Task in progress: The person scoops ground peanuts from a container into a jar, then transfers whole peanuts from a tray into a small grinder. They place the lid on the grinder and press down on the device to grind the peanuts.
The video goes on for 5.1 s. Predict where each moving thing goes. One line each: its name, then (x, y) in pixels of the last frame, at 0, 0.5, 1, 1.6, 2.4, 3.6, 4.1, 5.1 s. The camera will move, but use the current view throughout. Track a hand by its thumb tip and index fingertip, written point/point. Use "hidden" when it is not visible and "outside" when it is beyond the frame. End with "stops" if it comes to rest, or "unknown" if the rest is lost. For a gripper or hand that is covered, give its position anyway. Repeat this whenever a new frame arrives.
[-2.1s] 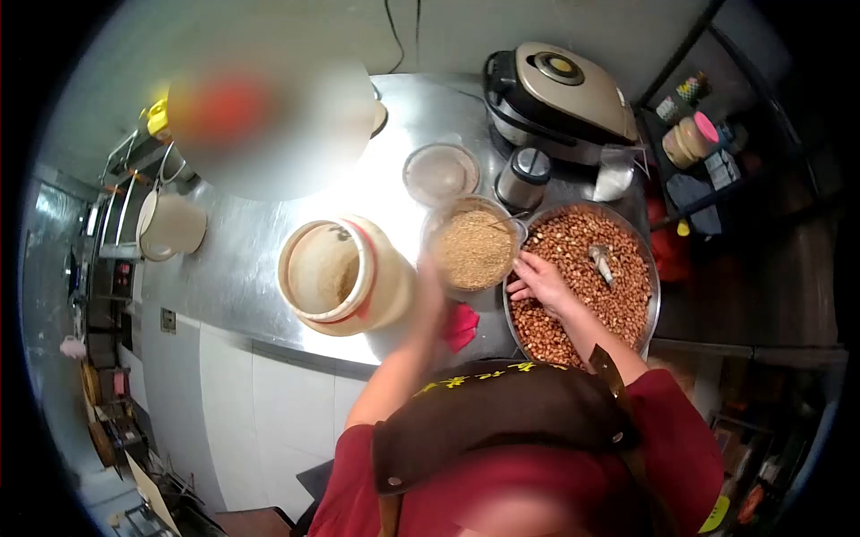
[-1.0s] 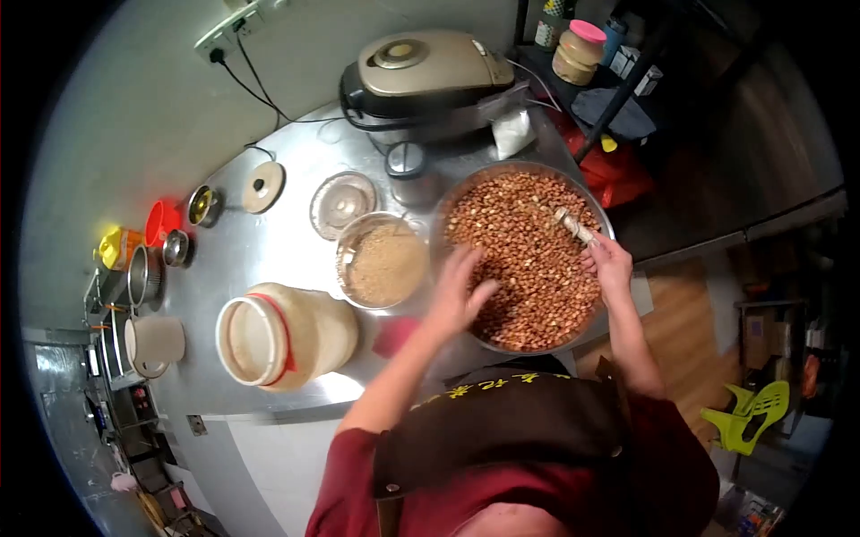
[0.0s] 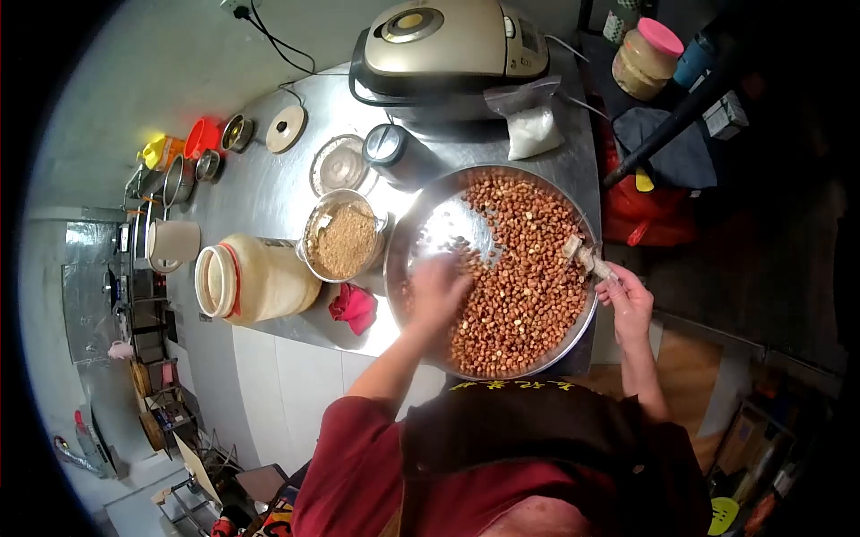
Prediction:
large plastic jar with red handle: (258, 278) (258, 278) (258, 278) (258, 278) (247, 283) (421, 277) (412, 244) (412, 244)
clear grinder bowl: (343, 236) (343, 236) (343, 236) (343, 236) (343, 236) (343, 236) (343, 236) (267, 255)
white grinder blade shaft: (589, 259) (600, 267) (569, 244) (514, 199) (429, 229) hidden hidden hidden
left hand: (467, 279)/(455, 256) (527, 200)/(511, 184) (523, 339)/(531, 309) (457, 325)/(466, 305) (234, 306)/(218, 305) (421, 369)/(383, 345) (292, 249)/(299, 244) (233, 296)/(225, 260)
right hand: (609, 277)/(604, 262) (620, 288)/(616, 272) (587, 263)/(585, 245) (530, 206)/(526, 191) (426, 217)/(422, 199) (510, 278)/(492, 271) (554, 249)/(532, 239) (303, 285)/(304, 257)

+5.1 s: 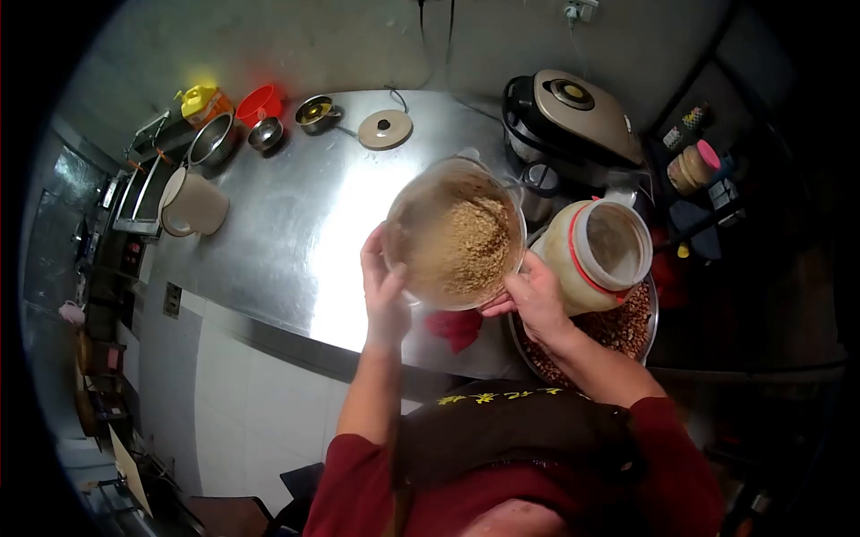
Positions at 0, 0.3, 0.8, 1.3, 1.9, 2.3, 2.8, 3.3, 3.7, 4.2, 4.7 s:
clear grinder bowl: (454, 235) (474, 241) (578, 165) (612, 159) (608, 157) (616, 159) (622, 160) stops
metal spoon: hidden hidden (630, 100) (642, 125) (661, 167) (664, 203) (674, 179) (663, 212) (651, 151) (661, 185) (667, 175)
left hand: (402, 267)/(379, 223) (419, 272)/(429, 235) (537, 162)/(521, 126) (586, 148)/(551, 100) (579, 144)/(547, 91) (589, 144)/(555, 87) (598, 145)/(567, 83) (612, 148)/(570, 85) (619, 150)/(578, 86) (607, 149)/(575, 88) (611, 152)/(577, 86)
right hand: (502, 275)/(495, 250) (543, 264)/(522, 244) (688, 140)/(673, 99) (709, 162)/(704, 139) (713, 217)/(721, 196) (705, 232)/(710, 216) (716, 218)/(723, 204) (710, 243)/(709, 231) (694, 187)/(696, 173) (703, 210)/(702, 198) (714, 225)/(718, 213)

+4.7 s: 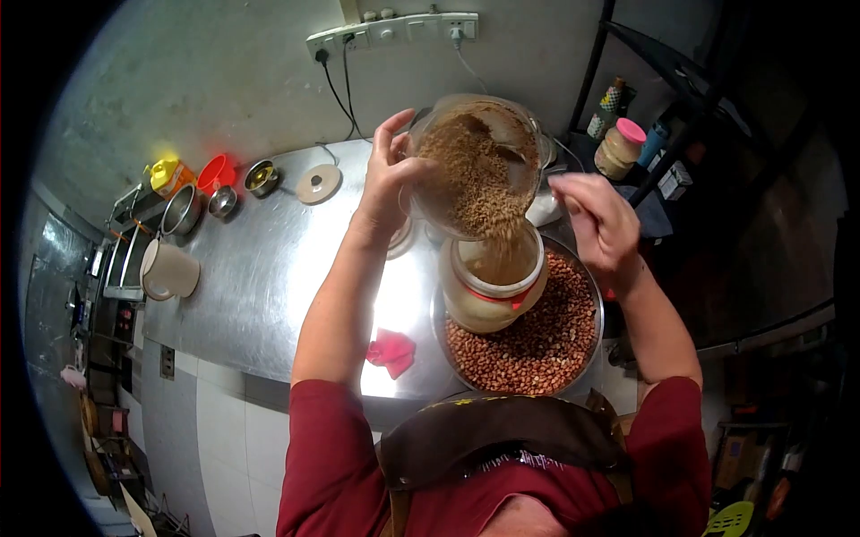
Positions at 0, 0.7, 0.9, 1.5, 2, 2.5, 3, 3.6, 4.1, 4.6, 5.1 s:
metal spoon: (525, 164) (529, 194) (524, 177) (503, 138) (530, 200) (521, 177) (525, 224) (503, 208) (481, 198) (499, 217) (515, 184)
right hand: (566, 197)/(560, 182) (568, 211)/(561, 200) (574, 203)/(568, 189) (537, 184)/(527, 169) (565, 213)/(558, 205) (561, 177)/(550, 174) (550, 237)/(549, 223) (550, 237)/(551, 237) (522, 212)/(510, 211) (551, 237)/(554, 243) (580, 208)/(563, 205)

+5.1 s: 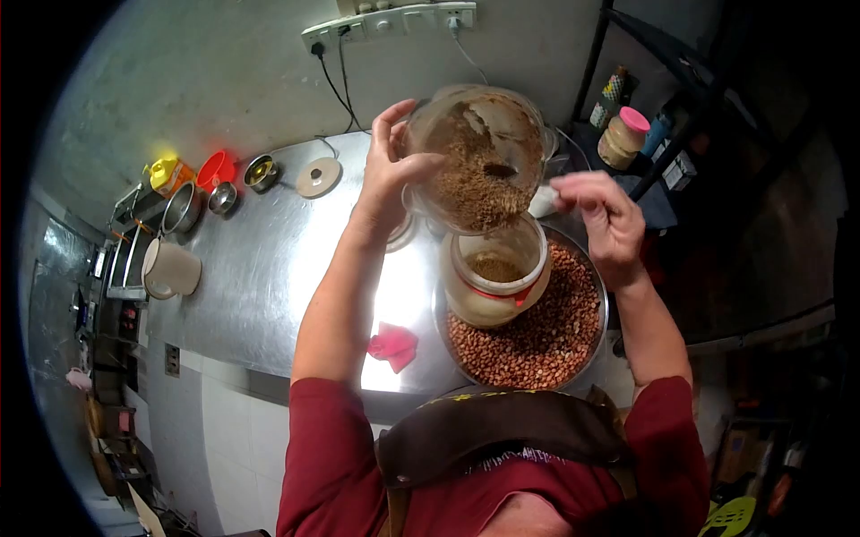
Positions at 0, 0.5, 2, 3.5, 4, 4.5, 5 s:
metal spoon: (515, 175) (459, 149) (528, 191) (511, 132) (506, 157) (529, 190) (514, 163)
left hand: (438, 158)/(412, 104) (431, 156)/(409, 106) (448, 166)/(415, 101) (448, 169)/(417, 99) (449, 169)/(416, 98) (450, 172)/(416, 96) (453, 176)/(419, 94)
right hand: (583, 199)/(565, 196) (493, 204)/(486, 192) (570, 204)/(559, 203) (555, 158)/(548, 153) (542, 176)/(536, 172) (568, 196)/(557, 197) (536, 163)/(533, 166)

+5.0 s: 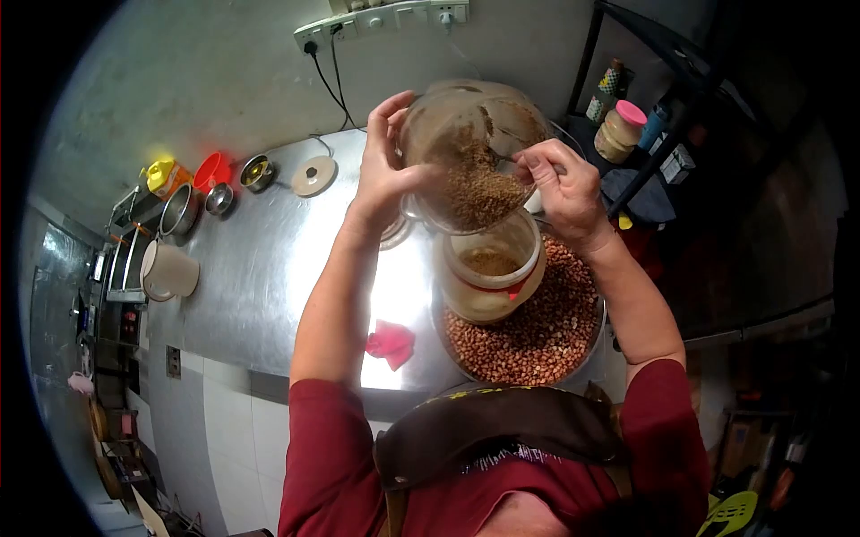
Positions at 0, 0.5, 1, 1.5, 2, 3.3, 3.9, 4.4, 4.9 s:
metal spoon: (505, 158) (514, 186) (468, 135) (493, 219) (470, 203) (470, 147) (467, 188) (504, 164) (473, 141)
left hand: (442, 172)/(408, 91) (442, 168)/(409, 90) (443, 167)/(410, 93) (446, 167)/(407, 94) (446, 172)/(408, 93) (442, 166)/(405, 96) (450, 172)/(407, 95) (456, 172)/(408, 96) (460, 175)/(411, 95)
right hand: (527, 158)/(524, 161) (552, 209)/(552, 203) (508, 163)/(496, 157) (531, 260)/(534, 256) (486, 220)/(486, 218) (517, 158)/(498, 164) (511, 218)/(502, 214) (563, 187)/(548, 190) (521, 137)/(507, 141)

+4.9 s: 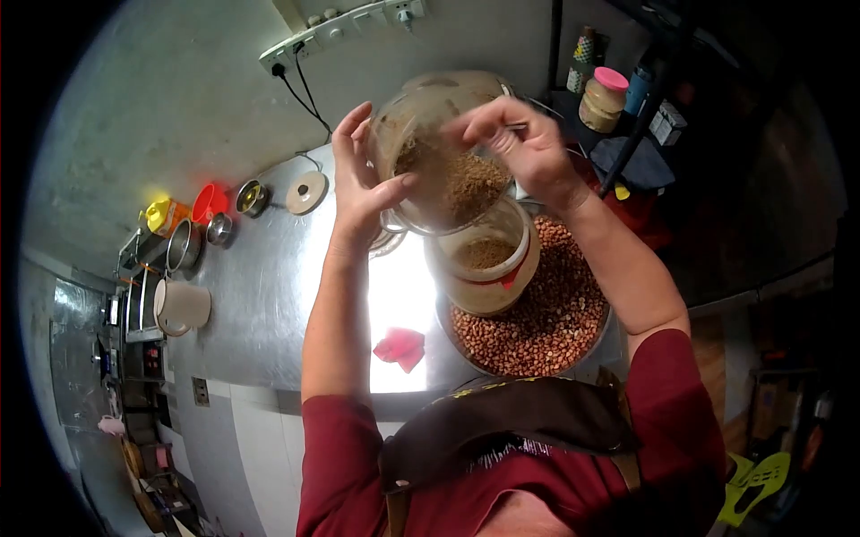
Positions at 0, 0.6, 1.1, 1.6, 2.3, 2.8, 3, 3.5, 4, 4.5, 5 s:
metal spoon: (430, 140) (466, 201) (461, 163) (441, 170) (471, 205) (449, 185) (480, 136) (461, 166) (474, 139) (494, 181) (474, 150)
right hand: (478, 126)/(465, 133) (514, 217)/(514, 216) (518, 184)/(503, 179) (455, 183)/(448, 174) (520, 226)/(517, 223) (486, 180)/(483, 179) (559, 116)/(537, 124) (502, 177)/(496, 172) (504, 164)/(502, 156) (539, 192)/(533, 189) (505, 180)/(501, 172)

